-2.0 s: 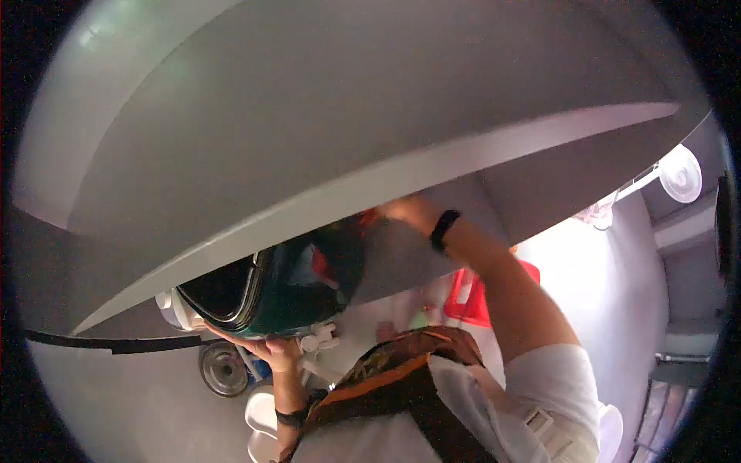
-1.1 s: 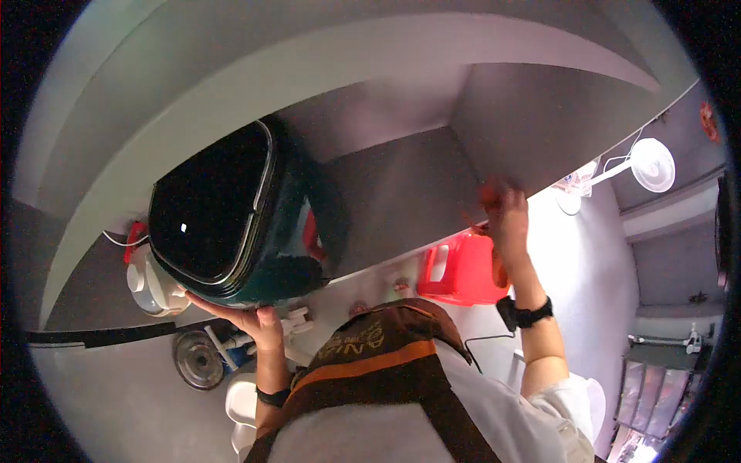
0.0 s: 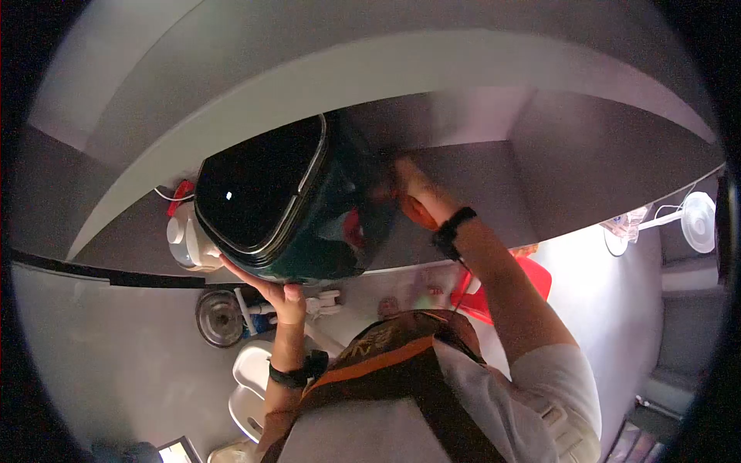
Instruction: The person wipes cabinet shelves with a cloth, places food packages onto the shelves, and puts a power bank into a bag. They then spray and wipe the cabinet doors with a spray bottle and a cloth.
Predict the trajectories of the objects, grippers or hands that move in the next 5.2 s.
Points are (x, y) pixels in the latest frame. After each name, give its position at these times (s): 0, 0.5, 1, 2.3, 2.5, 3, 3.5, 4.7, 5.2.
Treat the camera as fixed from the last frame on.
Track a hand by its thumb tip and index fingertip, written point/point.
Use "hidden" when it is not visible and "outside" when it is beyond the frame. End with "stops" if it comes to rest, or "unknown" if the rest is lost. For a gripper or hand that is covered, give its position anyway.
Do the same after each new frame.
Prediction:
orange cloth: (409, 197) (441, 205) (477, 241) (522, 223) (533, 279) (534, 193) hidden (523, 232) (443, 206)
dark green air fryer: (291, 200) (282, 205) hidden (295, 205) (287, 207) (265, 220) hidden (291, 200) (289, 208)
right hand: (392, 158)/(380, 159) (424, 205)/(426, 188) (475, 265)/(474, 243) (514, 230)/(519, 211) (549, 259)/(548, 243) (536, 177)/(542, 159) (502, 104)/(514, 99) (518, 239)/(518, 219) (410, 217)/(396, 203)

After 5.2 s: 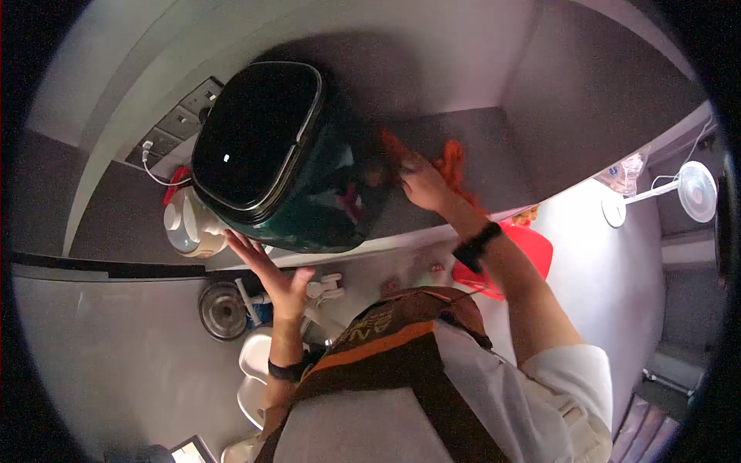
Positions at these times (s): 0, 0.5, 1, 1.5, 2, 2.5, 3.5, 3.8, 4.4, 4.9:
orange cloth: (440, 168) (490, 186) (484, 142) (527, 105) (588, 99) (696, 109) (467, 102) (458, 129) (459, 151) (473, 180)
dark green air fryer: (289, 160) (298, 158) (311, 146) (305, 158) (305, 158) (312, 158) (369, 136) (392, 125) (376, 130) (385, 125)
left hand: (316, 268)/(229, 236) (334, 251)/(297, 232) (379, 234)/(316, 233) (371, 252)/(322, 232) (349, 259)/(298, 237) (338, 239)/(292, 205) (296, 192)/(289, 160) (275, 204)/(288, 168) (288, 199)/(309, 172) (337, 185)/(351, 172)
right hand: (408, 180)/(393, 168) (492, 177)/(488, 155) (488, 125)/(491, 110) (547, 93)/(549, 84) (471, 28)/(471, 23) unknown

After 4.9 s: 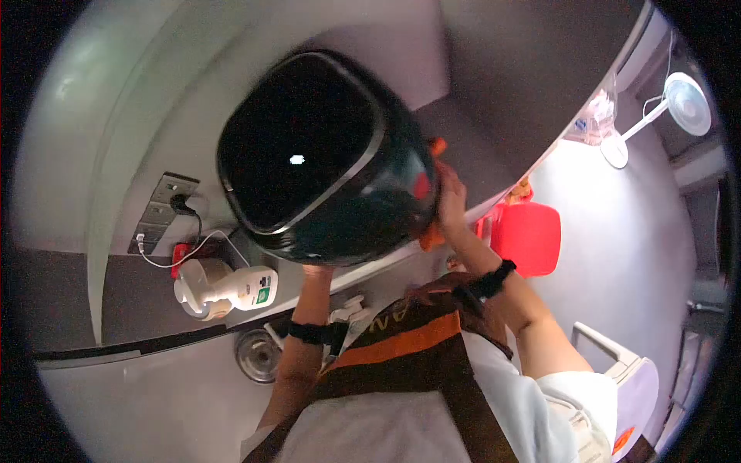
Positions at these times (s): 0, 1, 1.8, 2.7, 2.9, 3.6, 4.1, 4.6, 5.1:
orange cloth: (434, 185) (362, 206) hidden (302, 256) (291, 266) (232, 332) (304, 290) (351, 216) (375, 203)
dark green air fryer: (328, 162) (430, 119) stops
white spray bottle: (245, 288) (245, 288) (245, 288) (245, 288) (240, 283) (256, 412) (239, 364) (297, 238) (303, 187)
black power cord: (198, 226) (269, 201) (232, 198) (268, 259) stops
left hand: (310, 228)/(320, 210) (255, 212)/(258, 209) (222, 202)/(226, 202) (252, 311)/(210, 316) (257, 299)/(229, 298) (271, 400)/(255, 400) (263, 360)/(252, 356) (312, 256)/(291, 254) (317, 206)/(298, 206)
right hand: (442, 168)/(435, 158) (364, 222)/(364, 200) (315, 266)/(298, 259) (268, 255)/(258, 256) (298, 262)/(284, 261) (246, 336)/(236, 334) (327, 295)/(308, 293) (368, 223)/(357, 207) (393, 225)/(382, 204)

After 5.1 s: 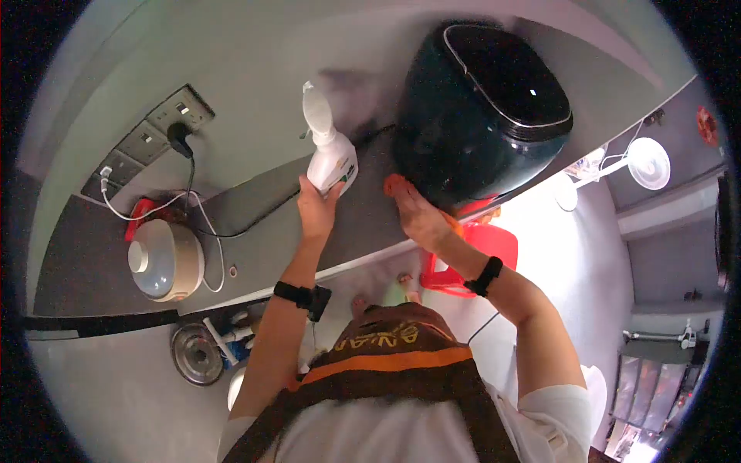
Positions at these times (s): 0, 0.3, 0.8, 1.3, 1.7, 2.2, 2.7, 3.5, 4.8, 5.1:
orange cloth: (398, 189) (430, 180) (454, 229) (635, 178) (621, 49) outside (71, 101) hidden (668, 88) (607, 158)
white spray bottle: (330, 156) (346, 144) (346, 136) (353, 140) stops
left hand: (341, 179)/(318, 175) (352, 167)/(330, 162) (354, 159)/(333, 143) (336, 187)/(287, 156) (301, 248)/(263, 218) (293, 284)/(261, 260) (260, 352)/(232, 337) outside/(293, 454) (378, 417)/(402, 384) (396, 343)/(414, 323)
right hand: (412, 212)/(406, 191) (443, 211)/(429, 192) (453, 239)/(444, 226) (655, 182)/(651, 160) outside outside (48, 133)/(52, 136) unknown

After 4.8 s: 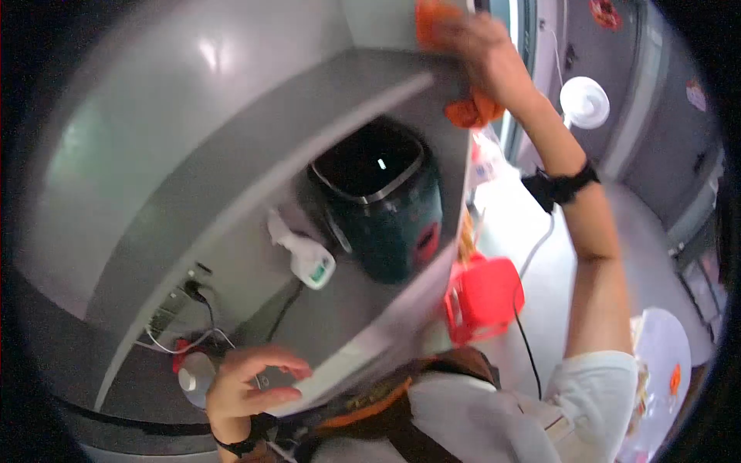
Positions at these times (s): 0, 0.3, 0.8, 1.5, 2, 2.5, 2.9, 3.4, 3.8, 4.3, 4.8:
orange cloth: (457, 64) (452, 156) (512, 352) (653, 335) stops
red and white food tin: hidden hidden (651, 412) (649, 401) (658, 425) (483, 447) (263, 305) (383, 61) outside (339, 22) (327, 30)
left hand: (305, 391)/(303, 362) (345, 367)/(350, 350) (533, 358)/(538, 364) (670, 349)/(669, 341) (646, 410)/(648, 419) (532, 430)/outside (494, 424)/(478, 434) (487, 412)/(471, 416) (525, 356)/(505, 350) (358, 27)/(295, 30) (380, 42)/(381, 40)
right hand: (456, 50)/(437, 34) (461, 185)/(457, 163) (537, 393)/(540, 377) (646, 406)/(650, 401) unknown

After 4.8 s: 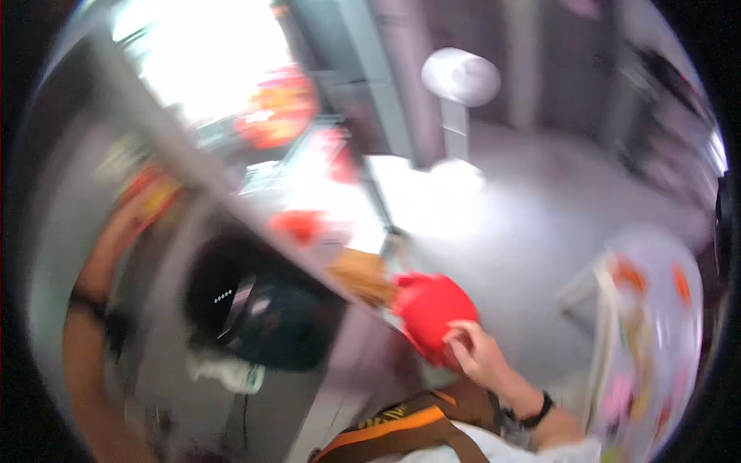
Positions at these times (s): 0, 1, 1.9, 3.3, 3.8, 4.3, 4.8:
clear bag of golden snacks: hidden (654, 352) (91, 213) hidden hidden hidden hidden
small clear bag of beige food: (626, 318) (626, 318) hidden (615, 306) (617, 320) (569, 362) (567, 363)
yellow sachets: (639, 336) (639, 336) (639, 336) (639, 336) (639, 336) (633, 339) (629, 351)
left hand: (180, 176)/(187, 167) (601, 373)/(619, 324) (90, 195)/(89, 192) (552, 352)/(562, 337) (641, 333)/(649, 307) (592, 363)/(596, 345) (590, 362)/(592, 345)
right hand: (453, 343)/(454, 327) (662, 348)/(666, 350) (522, 343)/(519, 315) (631, 307)/(638, 300) (638, 332)/(650, 311) (636, 342)/(642, 355) (632, 351)/(641, 355)

